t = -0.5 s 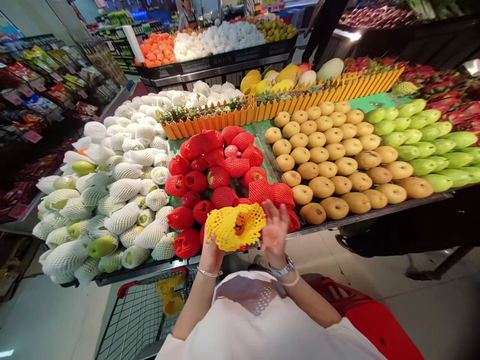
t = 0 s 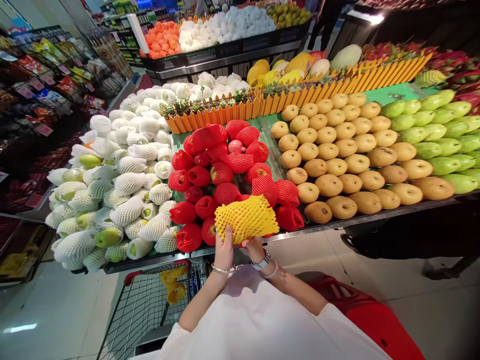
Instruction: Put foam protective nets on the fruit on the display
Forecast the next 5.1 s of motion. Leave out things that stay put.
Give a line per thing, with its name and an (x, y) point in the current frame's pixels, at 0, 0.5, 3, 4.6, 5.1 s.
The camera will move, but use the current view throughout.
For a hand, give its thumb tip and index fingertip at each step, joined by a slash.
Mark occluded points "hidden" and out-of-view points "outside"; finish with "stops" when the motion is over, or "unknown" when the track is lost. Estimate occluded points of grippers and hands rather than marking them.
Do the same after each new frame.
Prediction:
yellow foam net: (246, 219) (252, 215) (252, 217) (240, 177) (240, 177)
left hand: (228, 225)/(225, 215) (250, 241)/(222, 205) (256, 231)/(248, 207) unknown

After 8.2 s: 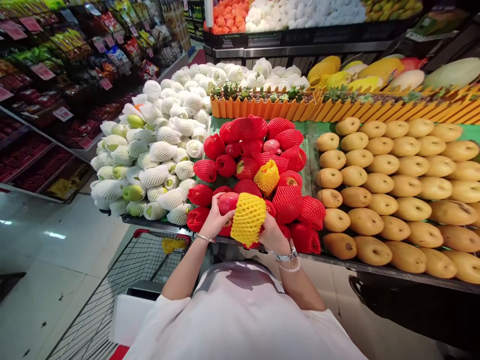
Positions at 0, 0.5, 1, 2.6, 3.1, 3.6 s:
yellow foam net: (248, 219) (237, 214) (236, 209) (241, 241) (237, 245) (232, 238)
dark red fruit: (228, 203) hidden hidden (226, 239) (228, 244) hidden
left hand: (237, 210)/(225, 194) (232, 215)/(230, 201) (237, 218)/(223, 196) (223, 223)/(235, 228) (216, 232)/(221, 227) (218, 223)/(223, 219)
right hand: (246, 225)/(241, 213) (245, 223)/(236, 219) (236, 223)/(236, 216) unknown

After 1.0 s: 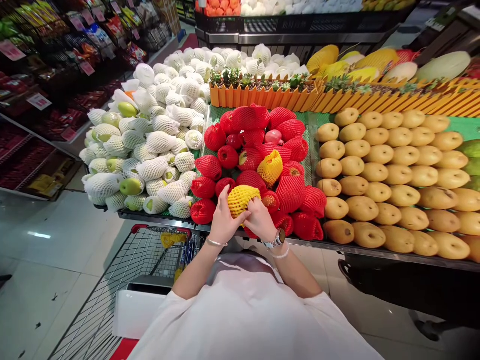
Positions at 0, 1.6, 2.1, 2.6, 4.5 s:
yellow foam net: (243, 200) (249, 231) (247, 235) (242, 228) (250, 209)
dark red fruit: hidden (235, 229) (235, 232) hidden (257, 207)
left hand: (246, 209)/(230, 187) (232, 214)/(243, 219) (226, 222)/(229, 218) (228, 214)/(231, 210) (233, 206)/(237, 199)

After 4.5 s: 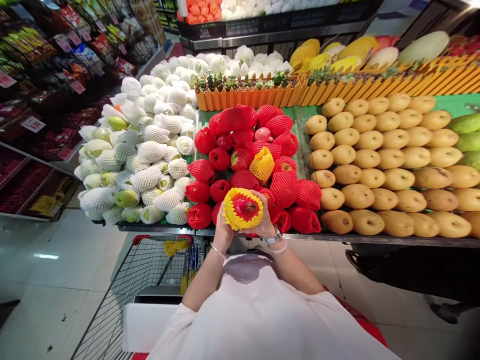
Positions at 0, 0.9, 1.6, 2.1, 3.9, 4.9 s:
yellow foam net: (243, 209) (245, 204) (227, 197) (233, 206) (241, 206) (223, 169)
dark red fruit: (245, 207) (245, 203) (214, 191) (226, 198) (237, 208) (216, 169)
left hand: (225, 208)/(230, 201) (253, 231)/(236, 186) (226, 205)/(217, 192) (233, 217)/(226, 199) (250, 225)/(242, 191) (226, 178)/(216, 161)
right hand: (237, 232)/(250, 192) (251, 229)/(244, 188) (263, 209)/(258, 188) (255, 205)/(252, 200) (248, 197)/(240, 193) (262, 189)/(256, 186)

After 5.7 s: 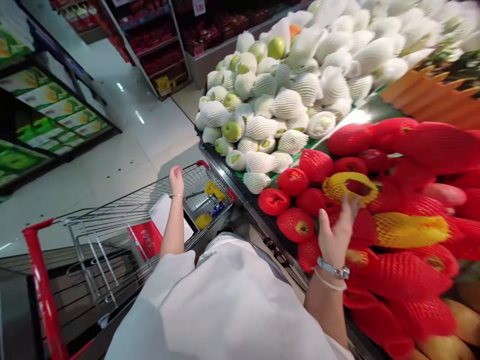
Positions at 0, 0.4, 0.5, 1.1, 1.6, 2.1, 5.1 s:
yellow foam net: (203, 221) (200, 213) (198, 213) (206, 176) (313, 243) (367, 318) outside
left hand: (179, 168)/(183, 165) (208, 208)/(207, 204) (210, 209)/(209, 205) (194, 178)/(203, 177) (294, 241)/(291, 218) (361, 287)/(340, 282) unknown
right hand: (320, 210)/(346, 194) (264, 218)/(258, 208) (262, 216)/(255, 209) (260, 213)/(254, 202) (311, 252)/(321, 234) (393, 312)/(380, 298) outside/(427, 347)

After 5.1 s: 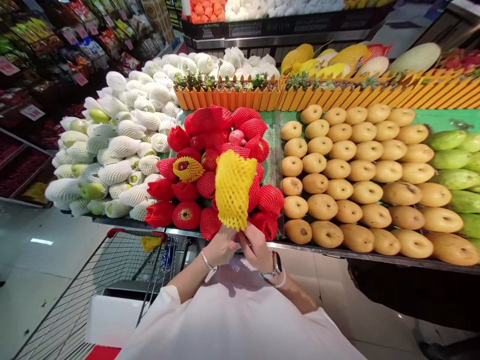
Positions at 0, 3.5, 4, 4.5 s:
yellow foam net: (234, 188) hidden (193, 213) (186, 205)
pink fruit: (236, 137) (192, 200) (189, 207) hidden

